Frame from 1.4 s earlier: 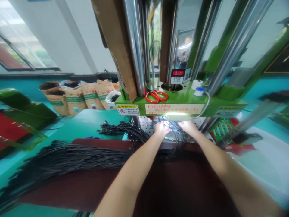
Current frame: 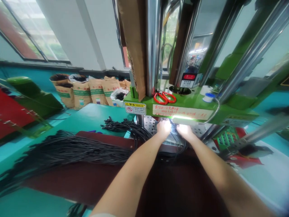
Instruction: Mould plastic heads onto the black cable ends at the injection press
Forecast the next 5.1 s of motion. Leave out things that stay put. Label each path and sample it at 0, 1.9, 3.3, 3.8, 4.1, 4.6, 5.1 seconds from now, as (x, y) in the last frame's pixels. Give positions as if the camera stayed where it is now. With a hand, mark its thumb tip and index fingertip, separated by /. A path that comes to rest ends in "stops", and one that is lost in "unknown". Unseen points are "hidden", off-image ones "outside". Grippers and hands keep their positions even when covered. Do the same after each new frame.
small set of black cables: (177, 142) (178, 142) (174, 137) (179, 143) stops
left hand: (169, 125)/(170, 125) (176, 126)/(174, 120) outside/(185, 199) unknown

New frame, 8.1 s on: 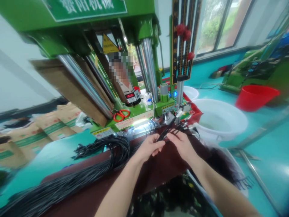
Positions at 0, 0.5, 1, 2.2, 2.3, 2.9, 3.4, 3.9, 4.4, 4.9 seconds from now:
bunch of black cables with pale connectors: (163, 135) (163, 136) (165, 148) (165, 154) (164, 157) (160, 140) (156, 131) (157, 153) (167, 150) (168, 146)
left hand: (165, 141)/(161, 143) (163, 138)/(163, 147) (162, 150)/(166, 162) (161, 158)/(161, 169) (160, 159)/(159, 172) (157, 149)/(157, 155) (156, 139)/(157, 145) (157, 163)/(159, 171) (171, 152)/(172, 159) (174, 141)/(171, 145)
right hand: (168, 134)/(165, 132) (168, 135)/(166, 126) (166, 134)/(164, 133) (166, 141)/(162, 138) (165, 145)/(160, 140) (167, 141)/(166, 140) (177, 148)/(176, 153) (154, 141)/(152, 145) (165, 130)/(158, 129) (160, 129)/(156, 132)

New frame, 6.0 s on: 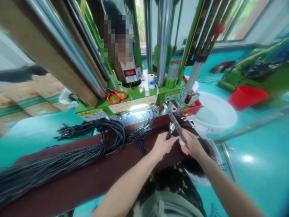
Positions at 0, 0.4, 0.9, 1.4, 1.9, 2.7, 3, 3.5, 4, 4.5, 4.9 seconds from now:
bunch of black cables with pale connectors: (170, 134) (169, 134) (169, 134) (167, 134) (170, 137) (171, 133) (171, 131) (170, 133) (166, 133) (164, 135) (162, 138)
left hand: (178, 137)/(172, 139) (177, 136)/(173, 139) (176, 135)/(172, 139) (172, 131)/(169, 135) (179, 135)/(174, 139) unknown
right hand: (182, 130)/(178, 133) (180, 131)/(175, 129) (179, 133)/(175, 130) (182, 133)/(177, 130) (183, 134)/(177, 132) (181, 134)/(176, 131) (182, 133)/(177, 133) (181, 134)/(177, 131) (182, 134)/(177, 130) (178, 136)/(174, 130) (179, 134)/(175, 130)

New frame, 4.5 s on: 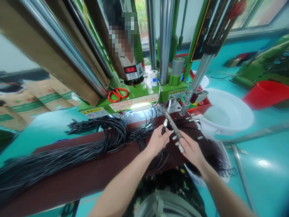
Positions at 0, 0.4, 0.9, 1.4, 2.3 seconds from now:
bunch of black cables with pale connectors: (165, 136) (163, 139) (162, 140) (162, 141) (159, 141)
left hand: (173, 130)/(167, 133) (164, 124)/(164, 128) (168, 129)/(167, 135) (167, 129)/(165, 137) (159, 123)/(158, 129)

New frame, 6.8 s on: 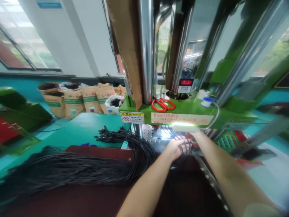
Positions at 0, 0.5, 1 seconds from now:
small set of black cables: (182, 145) (183, 143) (189, 155)
left hand: (187, 140)/(186, 138) (184, 133)/(188, 133) (189, 144)/(193, 147)

